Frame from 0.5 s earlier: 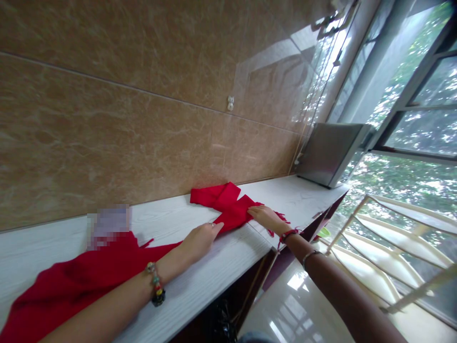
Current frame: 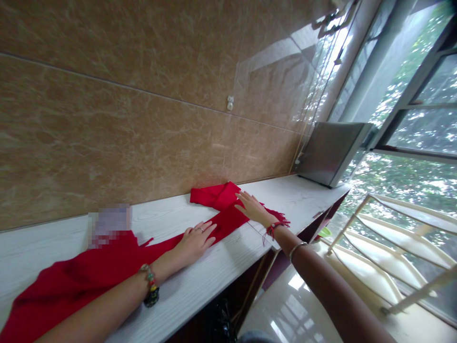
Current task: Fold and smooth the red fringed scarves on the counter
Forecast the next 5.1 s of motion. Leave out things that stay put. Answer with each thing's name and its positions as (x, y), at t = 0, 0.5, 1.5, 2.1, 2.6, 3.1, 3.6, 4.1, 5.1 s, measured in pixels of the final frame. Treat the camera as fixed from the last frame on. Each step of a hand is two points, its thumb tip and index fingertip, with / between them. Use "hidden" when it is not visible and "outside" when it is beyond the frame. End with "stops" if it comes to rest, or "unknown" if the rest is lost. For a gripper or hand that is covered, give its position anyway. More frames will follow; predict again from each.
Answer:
long red fringed scarf: (161, 251) (150, 254) (143, 275) (133, 277) (126, 283) (83, 308) (86, 306) (79, 310) (84, 304)
left hand: (214, 241)/(216, 228) (205, 252)/(204, 236) (52, 302)/(65, 262) (40, 302)/(52, 255) (29, 306)/(27, 259) unknown

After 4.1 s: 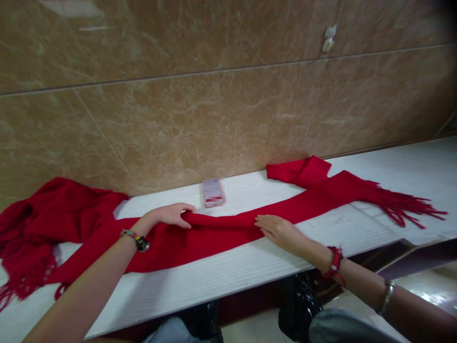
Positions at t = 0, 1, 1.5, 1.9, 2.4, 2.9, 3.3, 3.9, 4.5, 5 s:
long red fringed scarf: (213, 235) (214, 233) (214, 236) (213, 236) (206, 234) (200, 233) (202, 232) (206, 232) (217, 232) (218, 232)
left hand: (188, 227)/(192, 221) (149, 247)/(160, 245) unknown
right hand: (263, 228)/(253, 226) (278, 225)/(264, 223) (283, 226)/(271, 224) (282, 227)/(271, 224) (271, 244)/(259, 221) (279, 217)/(273, 202) (276, 218)/(270, 203) (304, 218)/(292, 210) (304, 215)/(294, 214) (304, 212)/(303, 218)

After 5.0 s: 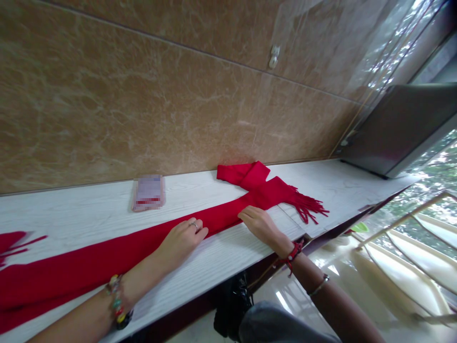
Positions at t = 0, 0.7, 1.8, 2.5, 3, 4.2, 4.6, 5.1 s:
long red fringed scarf: (139, 249) (134, 250) (134, 249) (136, 246) (137, 242) (148, 245) stops
left hand: (198, 232)/(204, 235) (199, 232)/(211, 226) (203, 235)/(205, 235) (207, 246)/(216, 231) (210, 252)/(216, 231) (242, 216)/(243, 217) (238, 217)/(243, 217) (242, 228)/(243, 216)
right hand: (240, 217)/(240, 222) (228, 225)/(224, 224) (226, 223)/(230, 230) (247, 220)/(241, 222) (243, 224)/(238, 205) (264, 206)/(265, 214) (264, 208)/(263, 214) (253, 215)/(243, 208)

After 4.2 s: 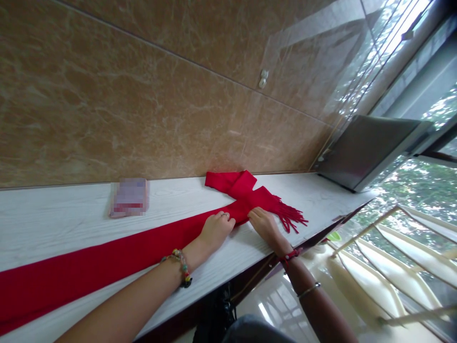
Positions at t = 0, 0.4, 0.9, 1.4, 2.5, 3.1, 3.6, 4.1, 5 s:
long red fringed scarf: (125, 256) (123, 256) (125, 256) (122, 256) (120, 256) (121, 256) (124, 256) (123, 256) (77, 268)
left hand: (229, 226)/(230, 226) (225, 226)/(230, 226) (228, 237)/(230, 225) (229, 234)/(227, 231) (225, 231)/(226, 232) (215, 222)/(218, 226) (218, 230)/(219, 218) (217, 232)/(218, 217) (136, 279)/(153, 251)
right hand: (251, 216)/(251, 223) (251, 218)/(250, 224) (239, 224)/(231, 217) (243, 226)/(232, 224) (245, 227)/(230, 223) (247, 226)/(232, 226) (249, 223)/(233, 217) (245, 214)/(241, 203) (213, 233)/(208, 218)

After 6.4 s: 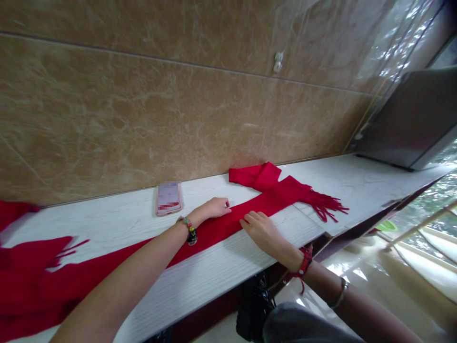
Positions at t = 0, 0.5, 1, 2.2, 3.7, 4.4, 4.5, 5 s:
long red fringed scarf: (184, 251) (187, 246) (189, 238) (205, 225) (181, 241) (179, 244) stops
left hand: (229, 211)/(229, 209) (229, 212)/(229, 212) (238, 193)/(239, 190) (290, 176)/(292, 169) (129, 236)/(135, 225) (139, 243)/(142, 223) (135, 236)/(139, 222) (133, 235)/(145, 224)
right hand: (244, 225)/(245, 228) (245, 227)/(244, 229) (257, 209)/(255, 214) (313, 186)/(307, 187) (209, 245)/(199, 228) (200, 240)/(194, 241) (201, 237)/(195, 238) (202, 240)/(194, 242)

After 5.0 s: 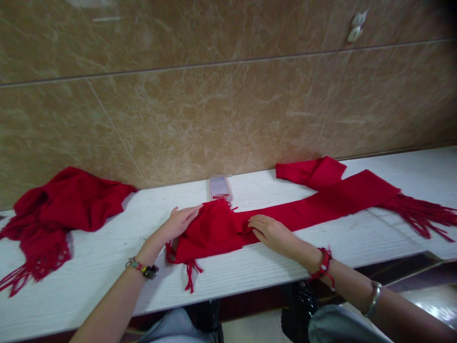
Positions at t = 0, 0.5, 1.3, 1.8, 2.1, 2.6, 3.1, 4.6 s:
long red fringed scarf: (232, 230) (227, 232) (220, 235) (223, 234) (224, 232) (223, 235) (226, 236) (211, 231)
left hand: (198, 215)/(204, 207) (167, 224)/(178, 215) (107, 219)/(118, 210) (189, 228)/(198, 215) (182, 221)/(182, 223) (180, 248)/(185, 252) (175, 254)/(180, 258) (258, 238)/(248, 213)
right hand: (255, 229)/(246, 228) (256, 229)/(249, 231) (255, 229)/(249, 230) (257, 226)/(250, 226) (257, 223)/(251, 223) (276, 233)/(269, 231) (289, 233)/(283, 236) (312, 213)/(304, 201)

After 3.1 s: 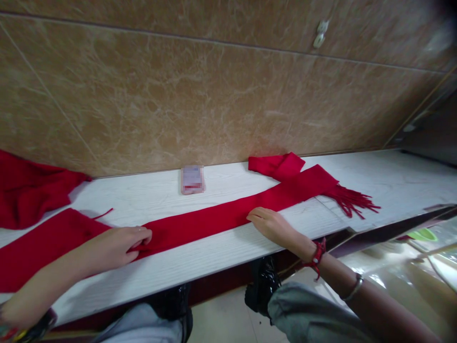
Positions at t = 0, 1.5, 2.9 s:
long red fringed scarf: (193, 226) (179, 222) (180, 222)
left hand: (135, 248)/(141, 251) (224, 226)/(218, 203) (224, 225)/(218, 203)
right hand: (252, 220)/(248, 222) (274, 202)/(268, 192) (265, 194)/(261, 180)

